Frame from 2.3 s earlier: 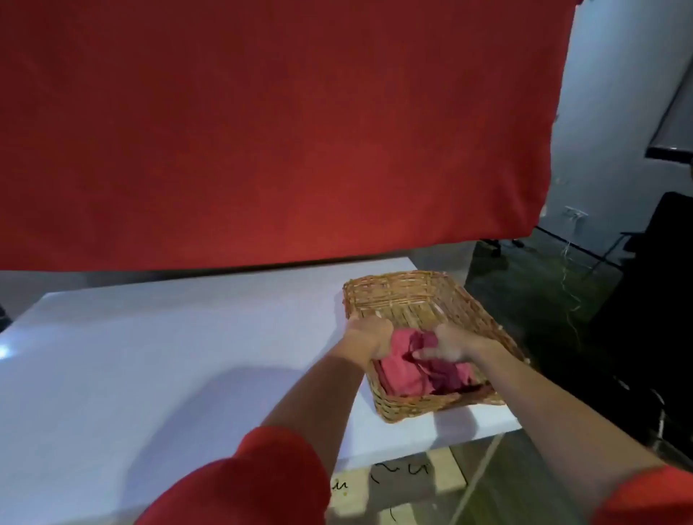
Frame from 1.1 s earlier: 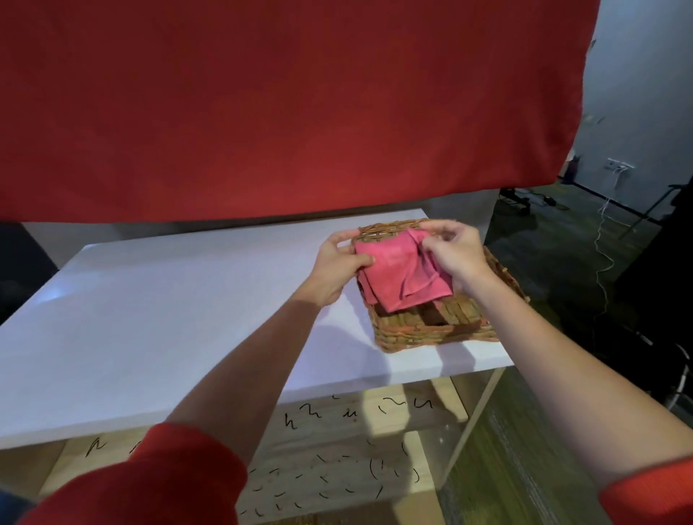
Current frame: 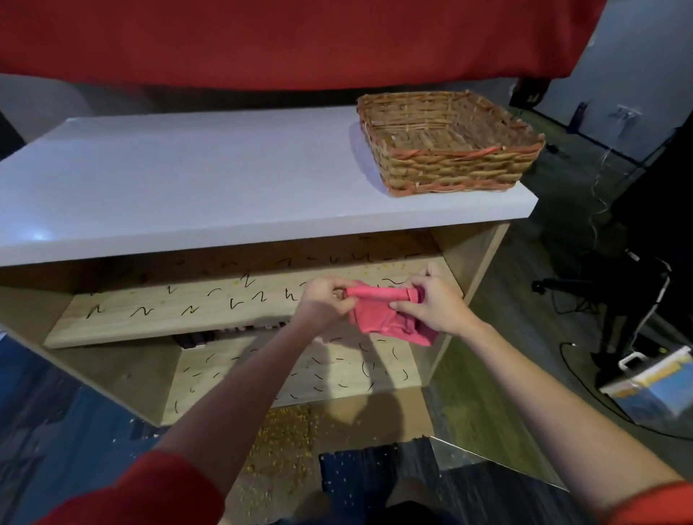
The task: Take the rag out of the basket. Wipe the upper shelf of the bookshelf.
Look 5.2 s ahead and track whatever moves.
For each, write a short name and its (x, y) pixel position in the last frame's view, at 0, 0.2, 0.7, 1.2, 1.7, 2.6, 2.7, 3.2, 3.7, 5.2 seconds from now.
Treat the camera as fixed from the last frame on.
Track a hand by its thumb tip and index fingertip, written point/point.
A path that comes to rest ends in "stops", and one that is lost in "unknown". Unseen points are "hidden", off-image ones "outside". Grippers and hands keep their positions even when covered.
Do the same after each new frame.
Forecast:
pink rag: (386, 311) (387, 303) (379, 293) (396, 280) (407, 255) (388, 247) (395, 256) (371, 269) (348, 279) (308, 291)
left hand: (351, 303)/(368, 283) (360, 288)/(364, 278) (361, 283)/(362, 273) (375, 273)/(372, 265) (364, 267)/(367, 261) (356, 270)/(359, 256) (355, 269)/(359, 255) (317, 284)/(322, 274) (306, 282)/(315, 275) (269, 288)/(275, 279)
right hand: (391, 308)/(401, 301) (393, 294)/(399, 290) (387, 284)/(392, 283) (396, 261)/(387, 263) (396, 257)/(400, 255) (395, 248)/(394, 237) (399, 255)/(400, 244) (373, 267)/(373, 259) (350, 279)/(348, 269) (312, 290)/(307, 281)

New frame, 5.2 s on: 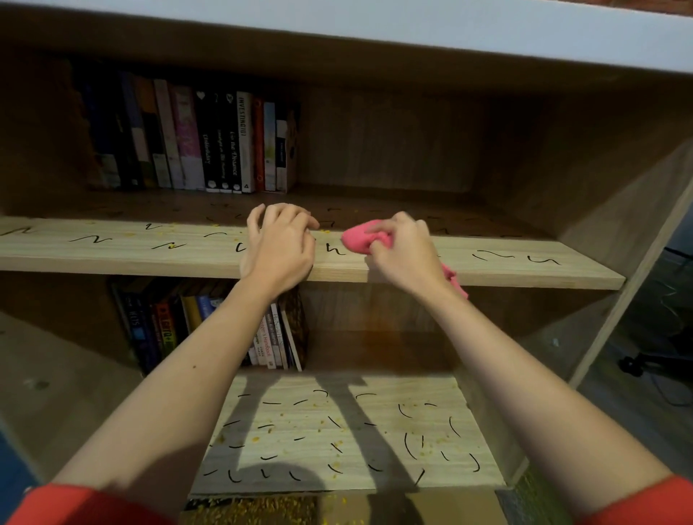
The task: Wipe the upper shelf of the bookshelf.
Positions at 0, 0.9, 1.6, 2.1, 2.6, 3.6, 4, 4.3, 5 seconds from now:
pink rag: (367, 238) (460, 223) (436, 222) (422, 229) (408, 226) (465, 217) (386, 229) (374, 224) (368, 215)
left hand: (306, 224)/(315, 220) (384, 225)/(387, 224) (388, 209)/(376, 218) unknown
right hand: (376, 233)/(366, 224) (474, 198)/(463, 193) (423, 207)/(412, 210) (399, 213)/(397, 218) (401, 212)/(396, 216) (445, 197)/(448, 199) (374, 202)/(367, 202) (376, 219)/(376, 221) (354, 201)/(354, 205)

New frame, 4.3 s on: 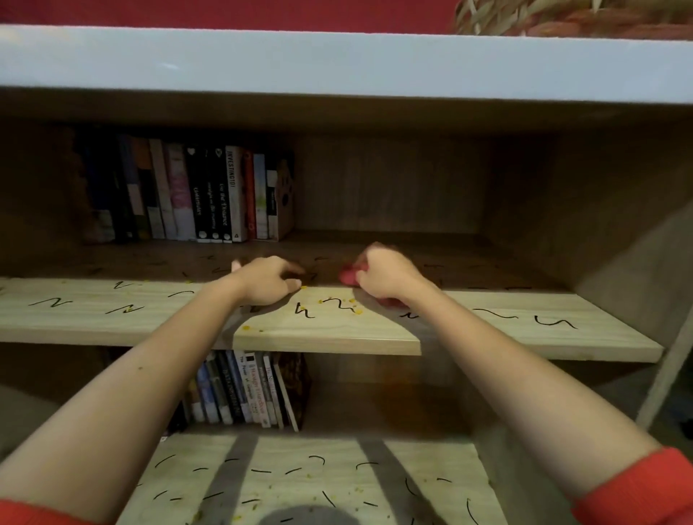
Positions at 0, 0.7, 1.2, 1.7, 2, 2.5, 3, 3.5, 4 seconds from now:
pink rag: (355, 277) (357, 263) (317, 259) (296, 264) (304, 261) (292, 274) (288, 288) (269, 293) (205, 310)
left hand: (302, 276)/(305, 268) (276, 252)/(269, 243) (268, 245)/(274, 232) (239, 259)/(261, 247) (229, 270)/(255, 249) (224, 248)/(233, 249) (210, 260)/(232, 258) (192, 274)/(215, 274) (167, 270)/(192, 270)
right hand: (356, 273)/(359, 274) (341, 249)/(343, 253) (310, 256)/(311, 261) (297, 259)/(285, 263) (302, 257)/(290, 262) (298, 272)/(286, 270) (288, 287)/(291, 284) (268, 296)/(266, 282) (206, 310)/(194, 306)

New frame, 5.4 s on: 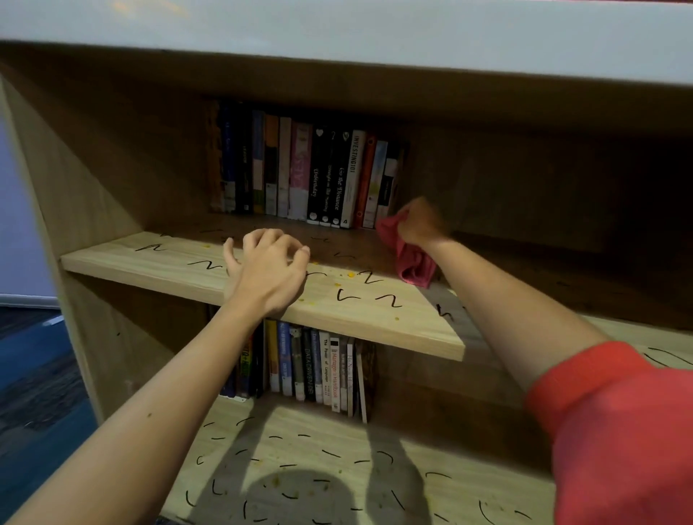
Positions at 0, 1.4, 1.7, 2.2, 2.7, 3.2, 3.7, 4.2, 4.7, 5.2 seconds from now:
pink rag: (407, 251) (336, 246) (388, 253) (386, 271) (349, 281) (317, 326) (292, 289) (273, 307) (271, 288) (329, 308)
left hand: (302, 243)/(306, 249) (291, 244)/(292, 240) (290, 244)/(292, 241) (292, 242)/(302, 238) (256, 271)/(279, 261) (242, 288)/(253, 264) (242, 288)/(251, 263) (239, 293)/(250, 265) (237, 291)/(238, 268) (237, 291)/(246, 269)
right hand: (400, 228)/(396, 221) (332, 243)/(310, 239) (377, 231)/(350, 227) (387, 255)/(367, 247) (363, 278)/(340, 269) (313, 281)/(286, 266) (301, 297)/(283, 279) (290, 300)/(262, 284) (291, 290)/(263, 291) (335, 283)/(300, 272)

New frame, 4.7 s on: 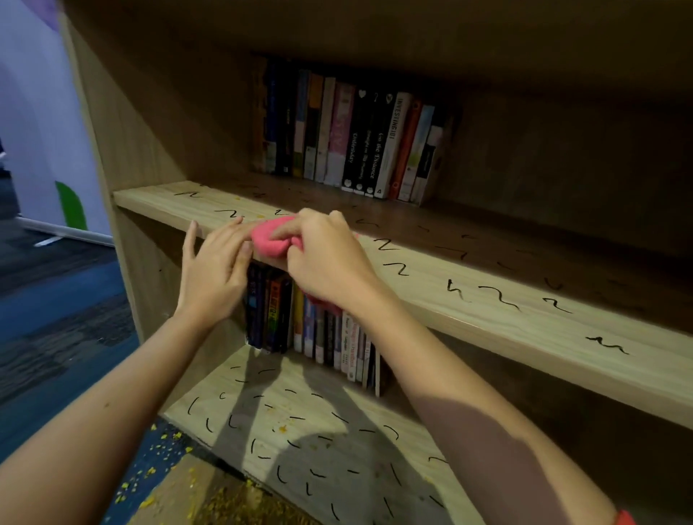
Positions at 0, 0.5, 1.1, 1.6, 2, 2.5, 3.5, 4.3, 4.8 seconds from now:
pink rag: (276, 238) (332, 267) (277, 235) (246, 263) (325, 217) (312, 215) (217, 216) (183, 198) (275, 191)
left hand: (249, 239)/(257, 220) (248, 239)/(263, 221) (237, 197)/(263, 187) (237, 196)/(254, 178) (228, 176)/(242, 174) (223, 176)/(237, 174) (166, 203)/(194, 187) (172, 201)/(198, 188) (171, 162)/(184, 144)
right hand: (294, 242)/(269, 241) (341, 242)/(308, 227) (283, 233)/(273, 223) (263, 212)/(259, 199) (322, 166)/(321, 156) (304, 184)/(291, 178) (226, 229)/(225, 211) (187, 196)/(191, 175) (272, 157)/(276, 151)

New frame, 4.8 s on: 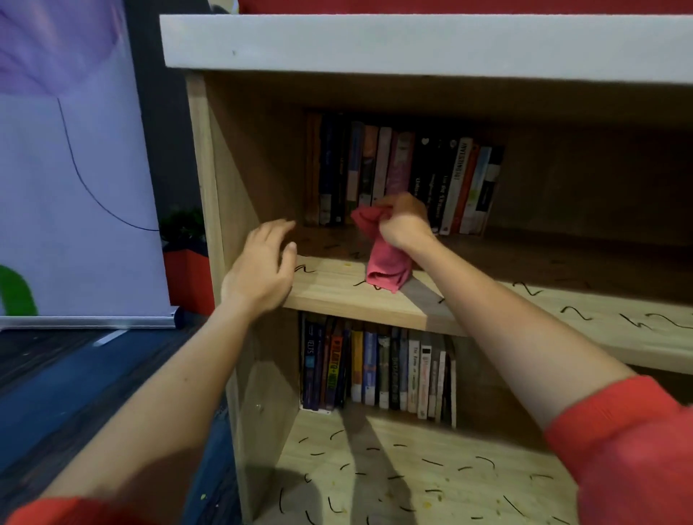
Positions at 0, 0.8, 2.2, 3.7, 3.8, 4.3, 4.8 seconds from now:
pink rag: (382, 249) (365, 344) (315, 313) (366, 234) (346, 235) (321, 276) (357, 293)
left hand: (291, 239)/(291, 216) (284, 279)/(283, 246) (237, 300)/(240, 260) (291, 236)/(283, 209) (291, 236)/(284, 209) (292, 236)/(283, 214) (291, 295)/(272, 255)
right hand: (381, 216)/(373, 207) (375, 356)/(353, 348) (330, 312)/(304, 312) (342, 228)/(340, 221) (325, 229)/(315, 222) (347, 278)/(313, 276) (369, 319)/(352, 302)

